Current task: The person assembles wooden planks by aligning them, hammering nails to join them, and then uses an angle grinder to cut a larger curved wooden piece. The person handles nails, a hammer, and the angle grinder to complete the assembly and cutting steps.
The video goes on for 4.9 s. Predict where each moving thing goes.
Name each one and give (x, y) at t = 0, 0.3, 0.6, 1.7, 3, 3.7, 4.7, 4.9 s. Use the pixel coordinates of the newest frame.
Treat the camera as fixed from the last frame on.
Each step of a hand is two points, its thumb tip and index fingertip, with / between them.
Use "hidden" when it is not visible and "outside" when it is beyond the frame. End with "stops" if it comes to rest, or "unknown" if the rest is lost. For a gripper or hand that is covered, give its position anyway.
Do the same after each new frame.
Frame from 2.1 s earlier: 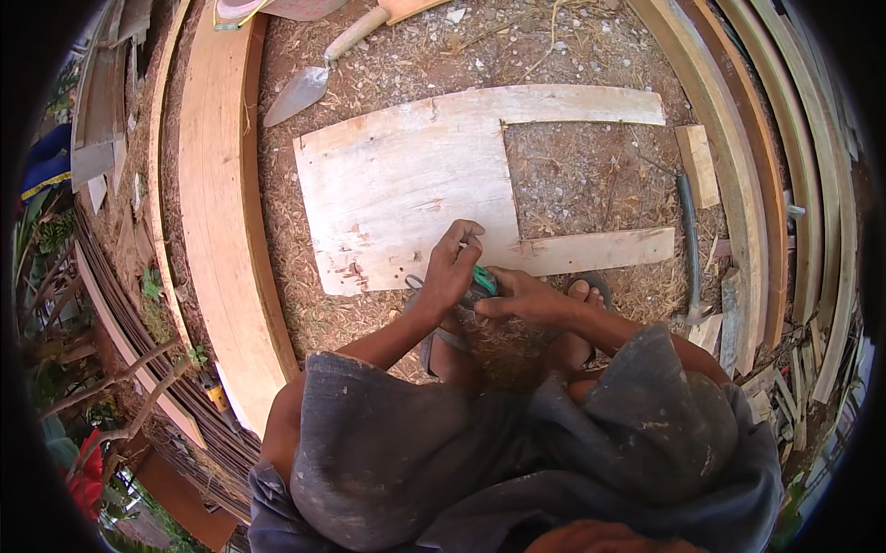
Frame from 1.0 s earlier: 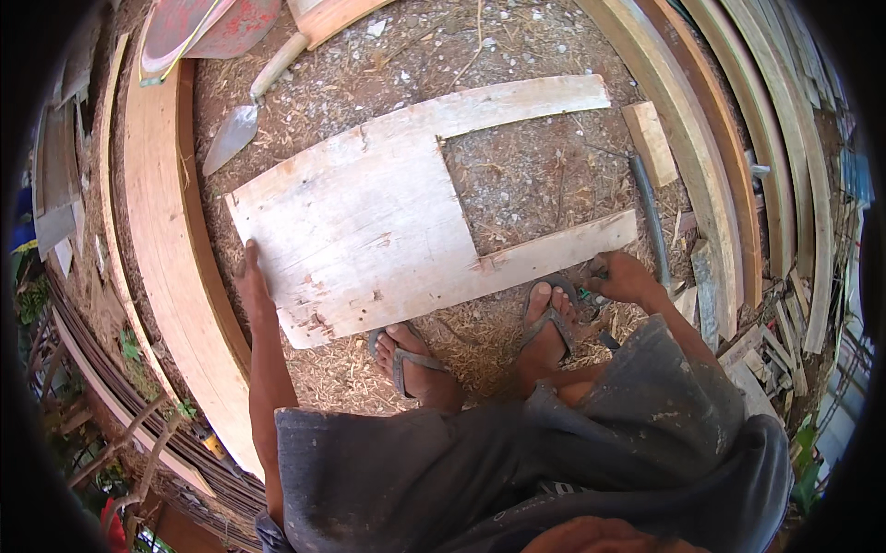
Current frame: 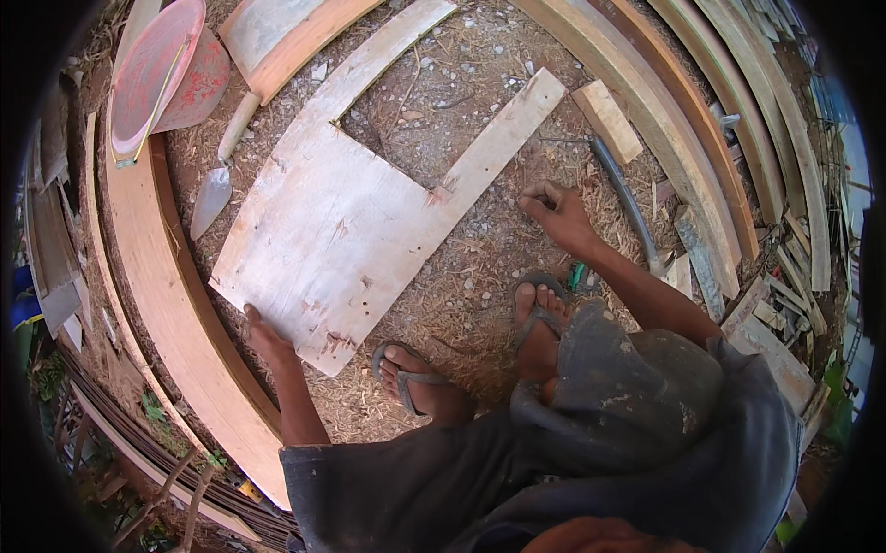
U-shaped plywood panel: (353, 228) (349, 218) (357, 214) (351, 223) (321, 207) (310, 198) (307, 193) (306, 200)
pale wooden block: (669, 281) (669, 281) (669, 281) (669, 281) (698, 286) (695, 314) (647, 295) (647, 295)
weathered grey wooden batten: (682, 276) (682, 276) (682, 276) (682, 276) (682, 276) (682, 276) (696, 353) (707, 329)
right hand: (524, 202)/(524, 198) (510, 277)/(514, 269) (506, 294)/(509, 287) (508, 293)/(513, 289) (655, 276)/(695, 270) (629, 350)/(656, 345) (693, 362)/(669, 354) (707, 338)/(679, 329)

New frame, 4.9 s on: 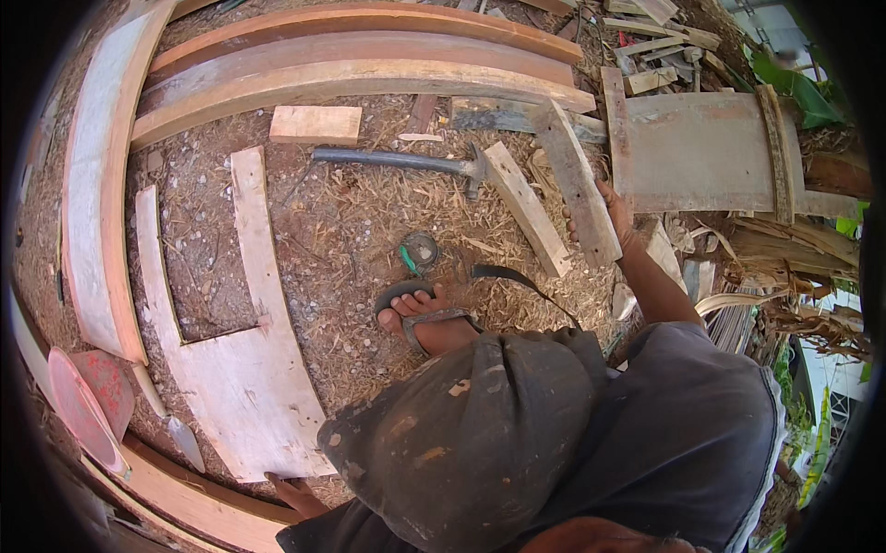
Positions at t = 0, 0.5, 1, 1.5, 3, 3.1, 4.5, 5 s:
U-shaped plywood panel: (233, 373) (270, 346) (271, 364) (282, 374) (264, 356) stops
weathered grey wooden batten: (577, 184) (264, 332) (232, 365) (245, 373) (270, 406) (270, 406) (278, 449) (263, 428)
left hand: (263, 469)/(274, 460) (270, 458)/(281, 461) (270, 465)/(281, 460) (269, 467)/(276, 461) (234, 408)/(241, 421) (234, 409)/(242, 418) (240, 448)/(249, 447) (226, 456)/(223, 424)
right hand: (597, 180)/(565, 197) (312, 349)/(276, 296) (287, 378)/(242, 340) (277, 319)/(277, 286) (345, 416)/(303, 374) (345, 417)/(303, 374) (354, 434)/(326, 431) (307, 389)/(319, 400)

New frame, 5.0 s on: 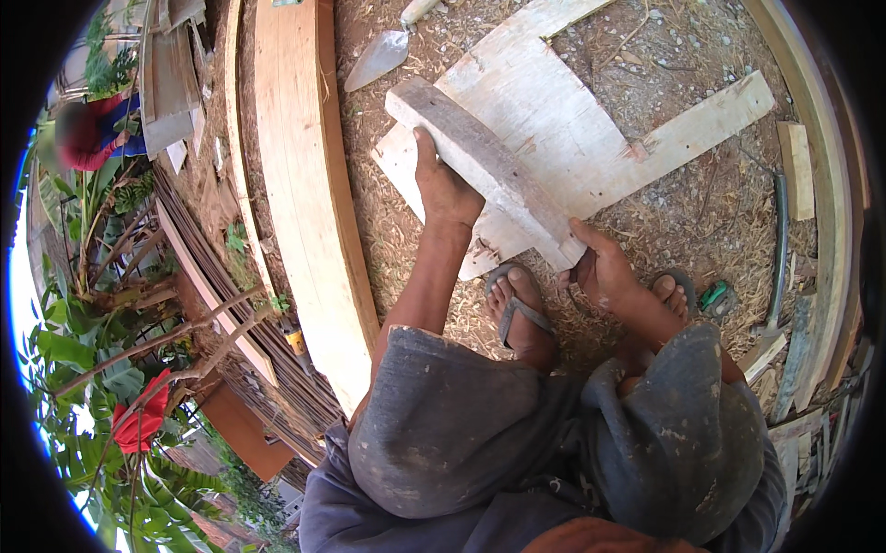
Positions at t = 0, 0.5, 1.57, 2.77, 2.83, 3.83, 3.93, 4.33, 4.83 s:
weathered grey wooden batten: (487, 169) (512, 166) (492, 176) (555, 169) (563, 166) (533, 137) (526, 138) (529, 147) (531, 137)
left hand: (416, 128)/(453, 111) (459, 125)/(478, 128) (397, 140)/(446, 129) (444, 161)/(440, 145) (468, 177)/(457, 154) (498, 122)/(485, 126) (471, 70)/(449, 60) (474, 51)/(464, 58) (474, 46)/(467, 57)
right hand: (575, 219)/(552, 229) (594, 211)/(569, 224) (564, 250)/(582, 209) (643, 178)/(635, 165) (664, 148)/(658, 139) (579, 228)/(591, 210) (581, 234)/(590, 223) (577, 240)/(567, 238) (590, 234)/(582, 234)

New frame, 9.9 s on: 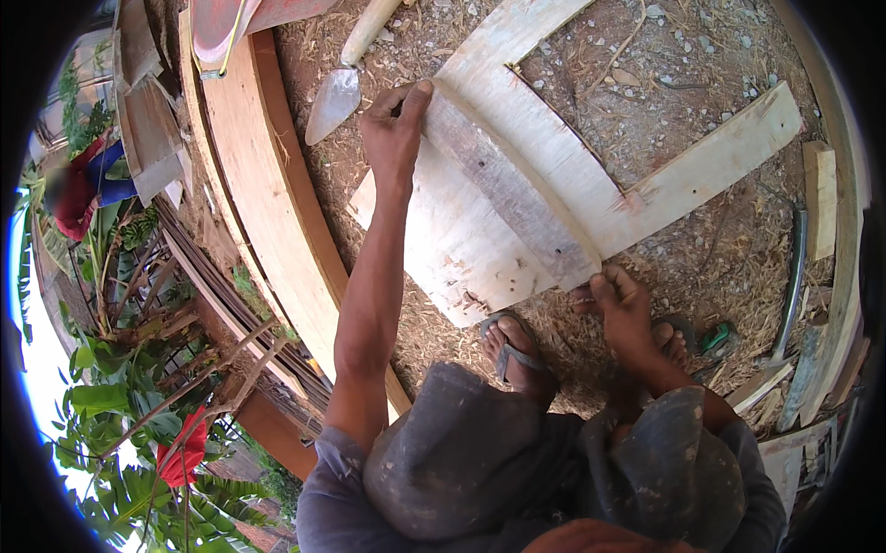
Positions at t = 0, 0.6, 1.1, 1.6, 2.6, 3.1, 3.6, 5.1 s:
U-shaped plywood panel: (526, 163) (526, 163) (531, 166) (540, 167) (523, 188) (544, 236) (623, 223) (541, 157)
weathered grey wooden batten: (515, 187) (520, 184) (511, 184) (523, 181) (515, 179) (542, 232) (642, 255) hidden
left hand: (427, 86)/(423, 94) (431, 80)/(428, 85) (436, 95)/(430, 74) (444, 94)/(426, 72) (439, 94)/(425, 72) (444, 139)/(429, 110) (310, 146)/(306, 67) (479, 162)/(505, 125)
right hand: (594, 274)/(584, 276) (599, 271)/(591, 266) (593, 269)/(597, 257) (605, 267)/(603, 260) (583, 275)/(607, 233) (614, 329)/(624, 275) (753, 430)/(846, 297) (612, 291)/(579, 269)

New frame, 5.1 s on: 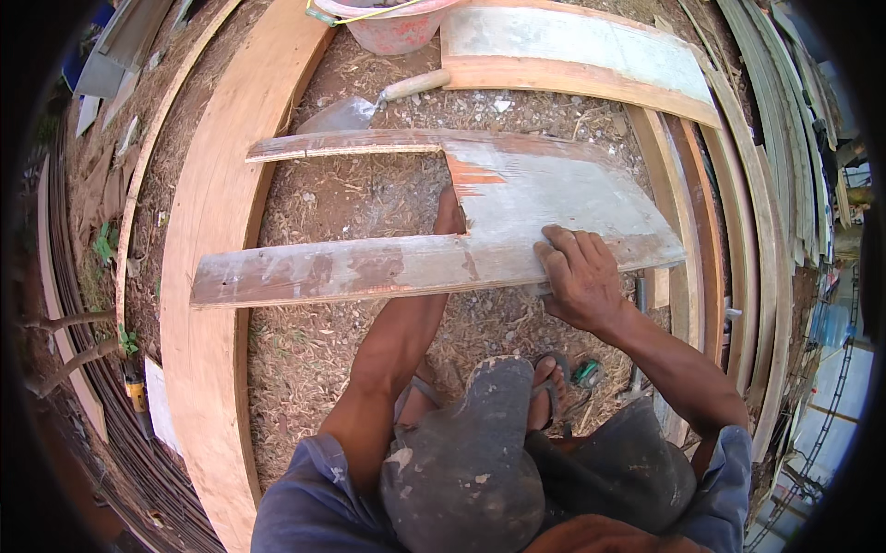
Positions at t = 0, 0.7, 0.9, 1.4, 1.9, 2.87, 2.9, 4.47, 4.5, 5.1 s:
U-shaped plywood panel: (515, 200) (533, 208) (528, 206) (519, 212) (524, 219) (520, 224) (518, 223) (519, 231) (518, 230) (523, 223)
left hand: (453, 203)/(466, 193) (490, 233)/(494, 224) (505, 266)/(505, 250) (536, 322)/(523, 314) (504, 197)/(498, 203) (506, 210)/(497, 214) (505, 210)/(497, 215) (507, 217)/(499, 214) (507, 218)/(499, 214) (454, 200)/(439, 197)
right hand: (552, 276)/(545, 248) (558, 271)/(554, 252) (551, 277)/(547, 260) (538, 288)/(535, 275) (530, 290)/(527, 278) (529, 303)/(518, 274) (530, 304)/(518, 274) (520, 276)/(521, 199) (521, 276)/(521, 198) (511, 264)/(513, 186)

